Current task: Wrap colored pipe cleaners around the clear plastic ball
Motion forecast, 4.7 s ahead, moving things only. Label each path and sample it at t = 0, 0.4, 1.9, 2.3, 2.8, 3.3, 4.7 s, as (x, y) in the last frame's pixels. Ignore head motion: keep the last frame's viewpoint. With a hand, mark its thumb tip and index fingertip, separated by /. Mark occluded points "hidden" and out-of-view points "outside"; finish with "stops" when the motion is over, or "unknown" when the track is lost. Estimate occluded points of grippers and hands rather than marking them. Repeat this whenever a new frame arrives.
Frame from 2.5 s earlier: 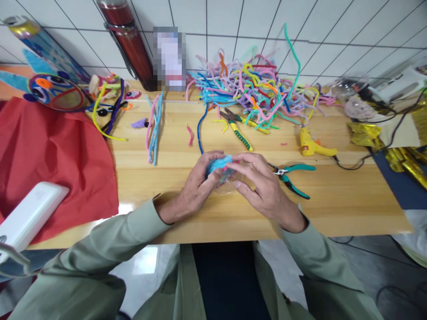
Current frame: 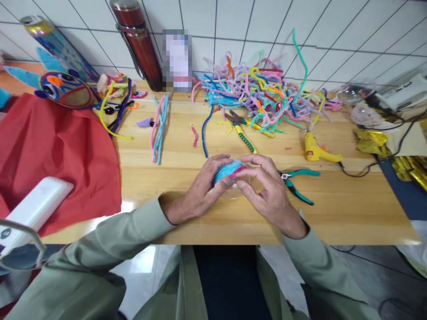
clear plastic ball with blue and pink pipe cleaners: (230, 179) (231, 179) (219, 162) stops
teal-handled pliers: (291, 180) (291, 180) (294, 178) (321, 176) (272, 165) (258, 165) (284, 163)
short pink pipe cleaner piece: (236, 172) (236, 175) hidden hidden (256, 160) (250, 156) (254, 152)
left hand: (230, 181)/(236, 163) (230, 182)/(236, 163) (215, 157)/(218, 161) (220, 159)/(221, 164) (249, 151)/(248, 160) (243, 153)/(246, 157) (247, 151)/(249, 160)
right hand: (239, 180)/(235, 176) (238, 178)/(236, 177) (289, 188)/(296, 168) (320, 182)/(305, 171) (263, 183)/(250, 164) (246, 181)/(241, 161) (271, 174)/(273, 158)

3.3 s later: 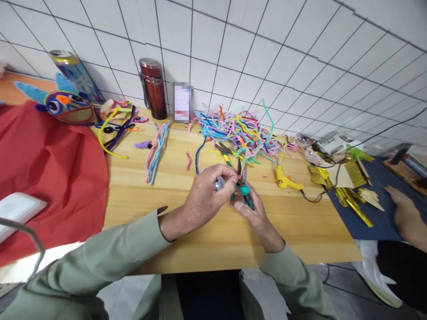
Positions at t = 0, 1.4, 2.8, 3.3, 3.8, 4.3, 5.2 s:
clear plastic ball with blue and pink pipe cleaners: (218, 182) (218, 182) (218, 182) (218, 182) (218, 182) (218, 182) (221, 196)
teal-handled pliers: (244, 188) (262, 189) hidden (270, 195) stops
short pink pipe cleaner piece: (239, 181) (242, 179) (248, 191) (244, 182) (247, 186) (241, 187) (230, 188)
left hand: (233, 178)/(236, 182) (237, 178)/(237, 184) (246, 191)/(242, 197) (244, 182)/(234, 190) (248, 187)/(244, 194) (235, 185)/(232, 190) (222, 209)/(225, 183)
right hand: (235, 202)/(230, 185) (253, 197)/(254, 184) (248, 191)/(248, 194) (272, 169)/(274, 169) (247, 182)/(247, 187) (241, 184)/(241, 187) (233, 187)/(232, 189)

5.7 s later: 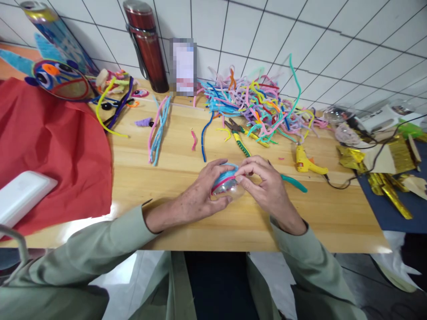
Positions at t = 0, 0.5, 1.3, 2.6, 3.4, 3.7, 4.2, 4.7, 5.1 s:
left hand: (229, 198)/(237, 172) (230, 200)/(239, 171) (229, 185)/(237, 173) (225, 178)/(228, 173) (225, 179)/(229, 174) (225, 180)/(229, 174) (226, 179)/(229, 174) (226, 179)/(229, 174) (228, 182)/(231, 165)
right hand: (237, 175)/(235, 178) (238, 176)/(236, 179) (237, 176)/(235, 180) (237, 184)/(230, 183) (236, 186)/(227, 180) (236, 187)/(227, 182) (236, 187)/(228, 183) stops

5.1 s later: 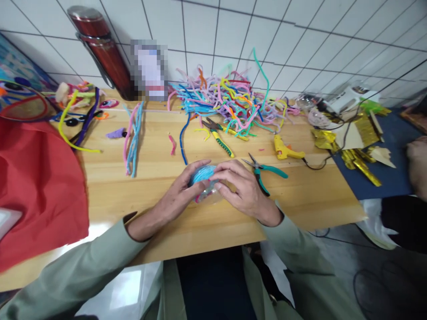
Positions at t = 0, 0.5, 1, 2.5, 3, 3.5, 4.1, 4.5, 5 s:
clear plastic ball with blue and pink pipe cleaners: (207, 183) (212, 185) (214, 187) (209, 171) stops
yellow hot glue gun: (285, 150) (285, 150) (283, 151) (254, 167) (250, 169) stops
short pink pipe cleaner piece: (214, 177) (217, 176) (220, 177) (212, 159) stops
left hand: (208, 182)/(210, 164) (212, 181)/(215, 168) (212, 186)/(218, 169) (213, 180)/(215, 165) (215, 180)/(210, 168) (215, 180)/(209, 169) (215, 181)/(208, 172) stops
right hand: (216, 183)/(209, 182) (224, 180)/(216, 177) (291, 156)/(285, 145) (251, 179)/(247, 172) (247, 180)/(245, 177) (245, 180)/(242, 177) (245, 182)/(244, 182) (246, 181)/(240, 175) (244, 182)/(242, 180)

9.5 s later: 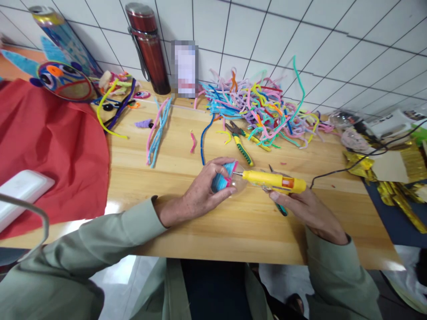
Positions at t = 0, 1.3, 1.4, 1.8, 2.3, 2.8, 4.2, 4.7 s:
yellow hot glue gun: (274, 181) (301, 157) (320, 147) (309, 164) (308, 171) (300, 167) stops
short pink pipe cleaner piece: (234, 167) (234, 168) (235, 168) (236, 169) (235, 169) (235, 169) (237, 180) (237, 181)
left hand: (234, 189)/(228, 180) (234, 189)/(229, 181) (233, 189)/(229, 181) (232, 188)/(229, 181) (234, 190)/(231, 182) (236, 192)/(232, 182) (237, 194)/(239, 181) (236, 196)/(240, 181)
right hand: (266, 194)/(262, 191) (298, 168)/(312, 166) (310, 160)/(309, 166) (306, 171)/(308, 167) (309, 178)/(312, 172) (241, 189)/(242, 187) (242, 178)/(242, 182) (241, 178)/(240, 182)

